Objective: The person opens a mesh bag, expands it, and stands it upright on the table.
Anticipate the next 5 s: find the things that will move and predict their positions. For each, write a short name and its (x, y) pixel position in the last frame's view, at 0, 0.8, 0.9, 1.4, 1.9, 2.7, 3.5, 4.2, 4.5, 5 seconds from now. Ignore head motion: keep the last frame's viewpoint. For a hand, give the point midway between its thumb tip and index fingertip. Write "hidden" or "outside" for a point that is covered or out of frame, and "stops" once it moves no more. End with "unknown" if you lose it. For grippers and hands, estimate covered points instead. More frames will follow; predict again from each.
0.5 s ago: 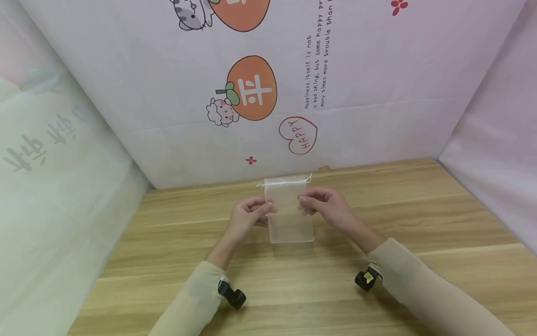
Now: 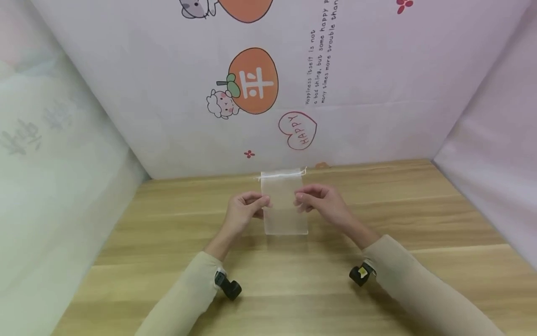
left hand: (275, 198) (270, 191) (269, 191) (270, 193) (272, 200) (274, 203) (273, 197) (273, 197) (271, 196) (259, 190)

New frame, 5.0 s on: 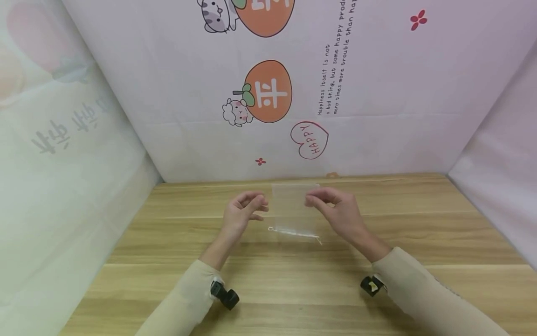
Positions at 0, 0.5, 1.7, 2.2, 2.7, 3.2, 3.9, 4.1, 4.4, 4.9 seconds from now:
white mesh drawstring bag: (295, 212) (295, 218) (294, 219) (294, 218) (294, 218) (293, 219) (292, 221) (292, 221) (292, 222) (295, 226)
left hand: (270, 197) (279, 193) (284, 199) (286, 201) (287, 199) (285, 199) (288, 201) (289, 202) (291, 205) (296, 206)

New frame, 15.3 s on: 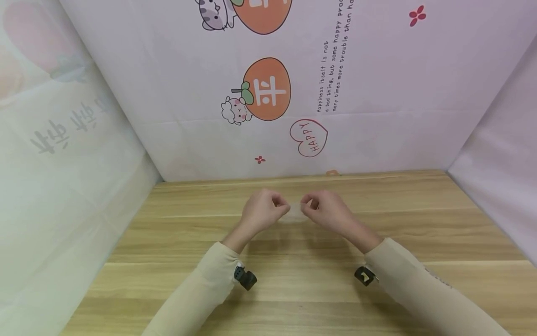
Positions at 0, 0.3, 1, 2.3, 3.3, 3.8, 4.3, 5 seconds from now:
white mesh drawstring bag: (295, 213) (295, 213) (295, 214) (293, 209) (296, 207) (295, 203) (294, 197) (292, 196)
right hand: (307, 207) (307, 207) (305, 207) (303, 196) stops

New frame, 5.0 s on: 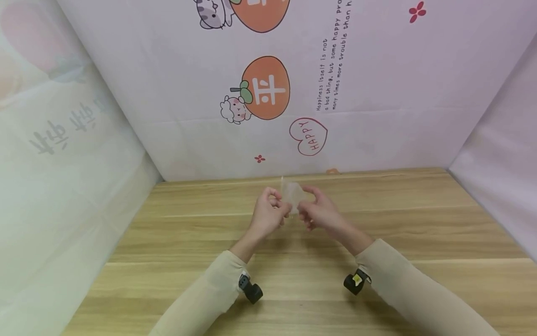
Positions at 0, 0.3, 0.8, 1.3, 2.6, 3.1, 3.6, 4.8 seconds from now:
white mesh drawstring bag: (292, 195) (292, 194) (293, 196) (290, 197) (293, 217) (292, 216) (289, 214) (291, 207)

